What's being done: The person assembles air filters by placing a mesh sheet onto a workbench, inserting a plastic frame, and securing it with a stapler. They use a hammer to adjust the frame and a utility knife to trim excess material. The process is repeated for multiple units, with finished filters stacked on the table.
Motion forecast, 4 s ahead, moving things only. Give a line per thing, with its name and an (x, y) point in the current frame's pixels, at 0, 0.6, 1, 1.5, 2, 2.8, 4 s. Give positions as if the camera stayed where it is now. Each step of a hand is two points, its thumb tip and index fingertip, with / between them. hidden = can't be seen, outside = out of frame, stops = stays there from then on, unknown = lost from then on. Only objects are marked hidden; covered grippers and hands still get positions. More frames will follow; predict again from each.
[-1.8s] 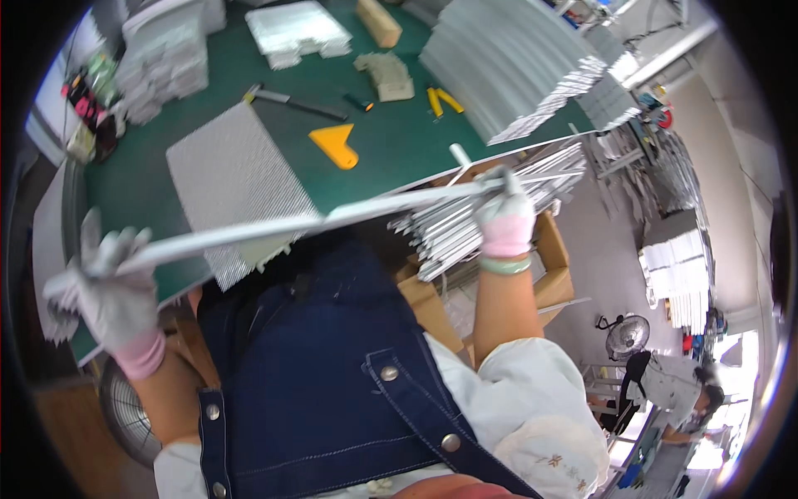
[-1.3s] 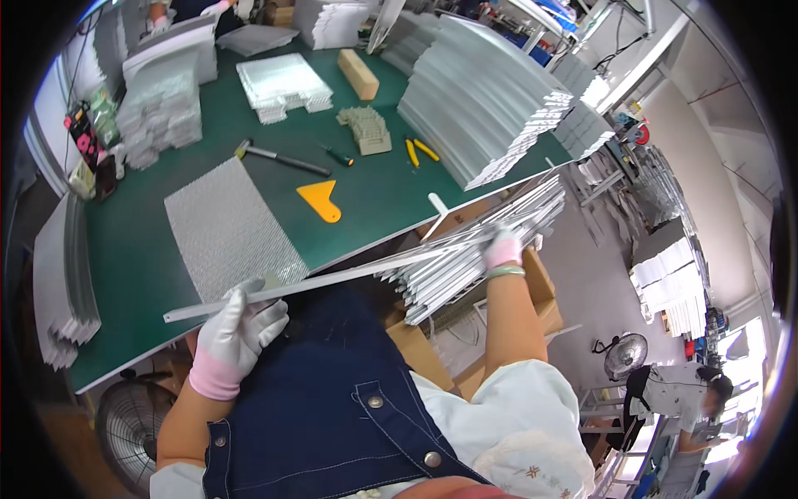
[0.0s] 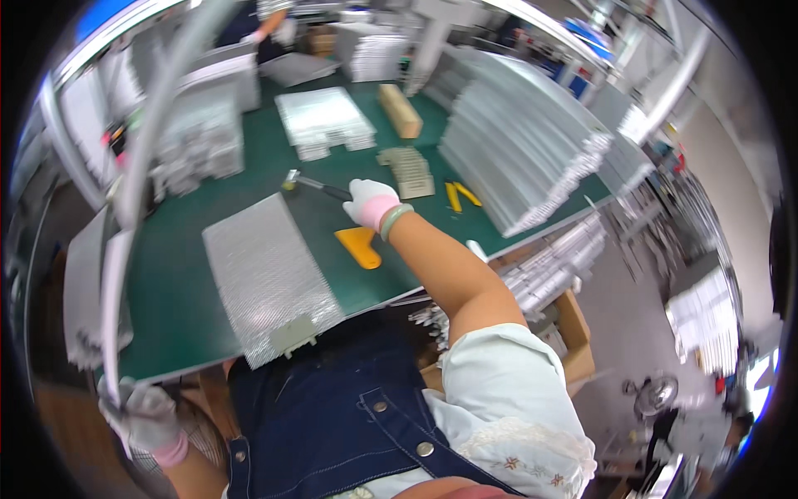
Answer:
long aluminium frame strip: (126, 228) (99, 164) (115, 170) (106, 186) (309, 254) (313, 376) (320, 294)
small hammer with black handle: (322, 187) (640, 147) (632, 148) (597, 145) (410, 228) stops
left hand: (106, 397)/(107, 382) (91, 327)/(100, 311) (89, 316)/(105, 295) (87, 348)/(95, 331) (139, 373)/(153, 353) (232, 375)/(220, 355) (270, 369)/(273, 374)
right hand: (352, 203)/(357, 198) (650, 170)/(647, 152) (644, 164)/(639, 145) (602, 192)/(611, 171) (384, 305)/(363, 214) (344, 346)/(338, 308) (337, 333)/(349, 328)

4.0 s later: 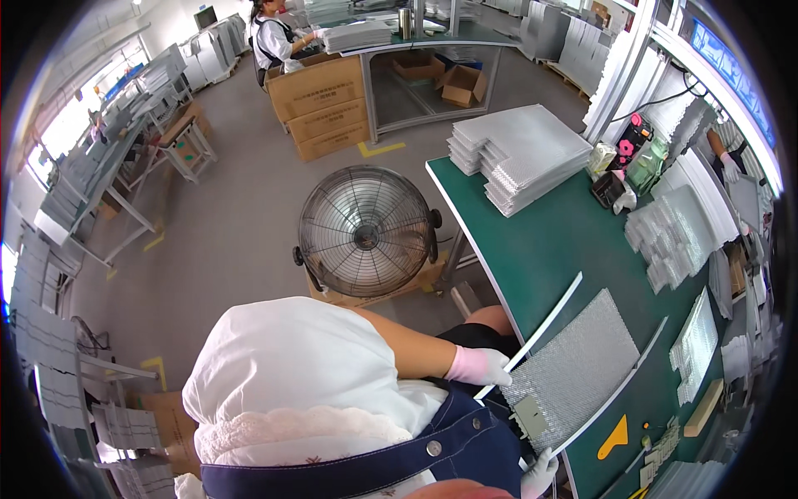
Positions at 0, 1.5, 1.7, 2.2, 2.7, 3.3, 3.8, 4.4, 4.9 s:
long aluminium frame strip: (586, 424) (504, 432) (504, 434) (508, 433) stops
metal mesh sheet with grey latch: (575, 369) (575, 369) (563, 373) (559, 374) (564, 373) (564, 377) stops
left hand: (511, 383)/(499, 381) (515, 361)/(521, 362) (507, 363)/(514, 365) (517, 365)/(520, 368) (527, 361)/(528, 362) (497, 395)/(520, 381) (523, 385)/(518, 394) (506, 383)/(509, 390) (494, 394)/(501, 396)
right hand: (553, 446)/(547, 448) (553, 442)/(549, 439) (541, 445)/(542, 440) (552, 439)/(552, 433) (556, 436)/(554, 428) (539, 432)/(531, 427) (551, 432)/(547, 426) (531, 440)/(523, 432) (529, 440)/(522, 434)

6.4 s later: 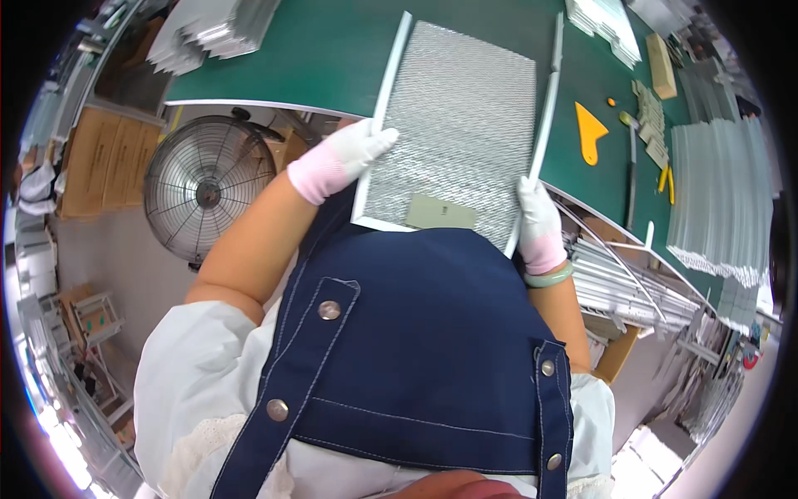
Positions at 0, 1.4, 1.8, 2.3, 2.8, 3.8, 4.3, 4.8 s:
long aluminium frame strip: (539, 156) (590, 146) (611, 133) (628, 127) (610, 123) (534, 102) (520, 87) (493, 79)
metal mesh sheet with grey latch: (456, 137) (490, 62) (486, 60) (492, 43) (519, 156) (460, 197) (449, 195) (450, 189)
left hand: (399, 137)/(399, 139) outside outside outside (409, 150)/(429, 153) (490, 92)/(467, 75) (494, 93)/(475, 73) (459, 80)/(440, 72)
right hand: (520, 180)/(511, 180) (535, 192)/(538, 150) (534, 189)/(539, 146) (545, 194)/(546, 149) (622, 189)/(604, 166) (557, 127)/(578, 137) (527, 99)/(548, 110) (515, 102)/(506, 96)

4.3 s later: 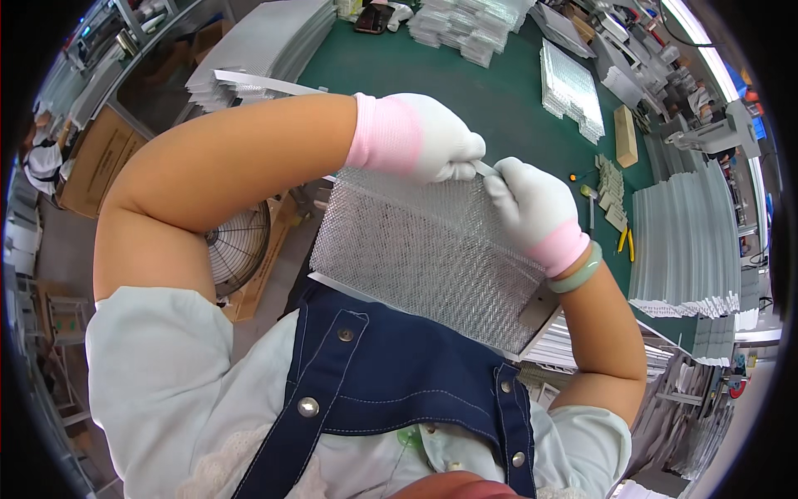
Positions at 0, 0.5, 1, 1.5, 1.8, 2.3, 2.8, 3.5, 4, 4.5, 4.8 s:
long aluminium frame strip: (485, 170) (466, 164) (439, 171) (575, 162) (655, 158) (552, 201) (550, 289) (567, 213) (579, 178) (572, 171) (567, 170)
metal mesh sheet with grey latch: (426, 252) (427, 248) (422, 254) (500, 205) (548, 115) (529, 113) (463, 304) (535, 135) (528, 114) (529, 105) (529, 102)
left hand: (465, 175)/(453, 159) (440, 164)/(427, 157) (380, 169)/(377, 149) (423, 198)/(427, 209) (455, 67)/(458, 59) (478, 46)/(493, 46) (418, 202)/(430, 192) (424, 182)/(437, 154) (515, 28)/(489, 31) (503, 35)/(510, 17) (529, 37)/(533, 25)
right hand: (490, 179)/(505, 187) (481, 182)/(475, 177) (460, 189)/(477, 193) (581, 180)/(573, 188) (638, 183)/(623, 180) (570, 175)/(584, 153) (494, 215)/(492, 207) (495, 218)/(501, 200) (503, 211)/(506, 184) (624, 119)/(627, 113) (617, 109)/(619, 104)

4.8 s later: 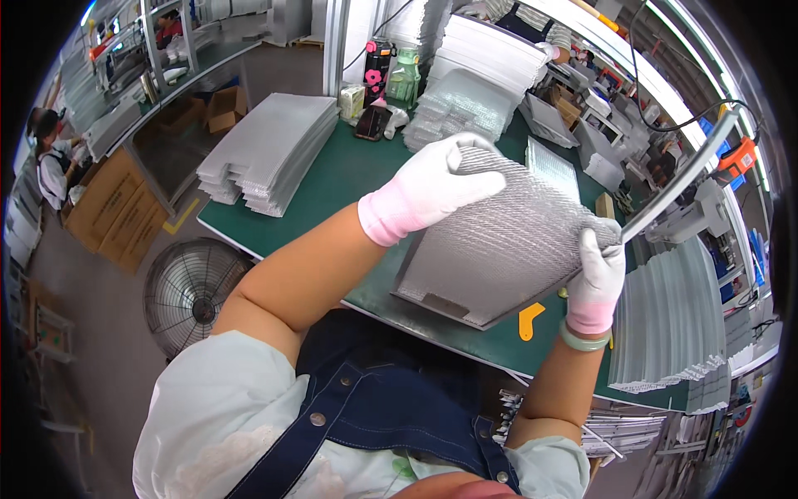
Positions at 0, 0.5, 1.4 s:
long aluminium frame strip: (530, 301) (539, 293) (540, 323)
metal mesh sheet with grey latch: (499, 240) (499, 237) (490, 261)
left hand: (501, 183)/(506, 165) (483, 175)/(490, 163) (495, 200)/(506, 185)
right hand: (583, 230)/(586, 224) (591, 221)/(634, 198) (577, 256)/(583, 219)

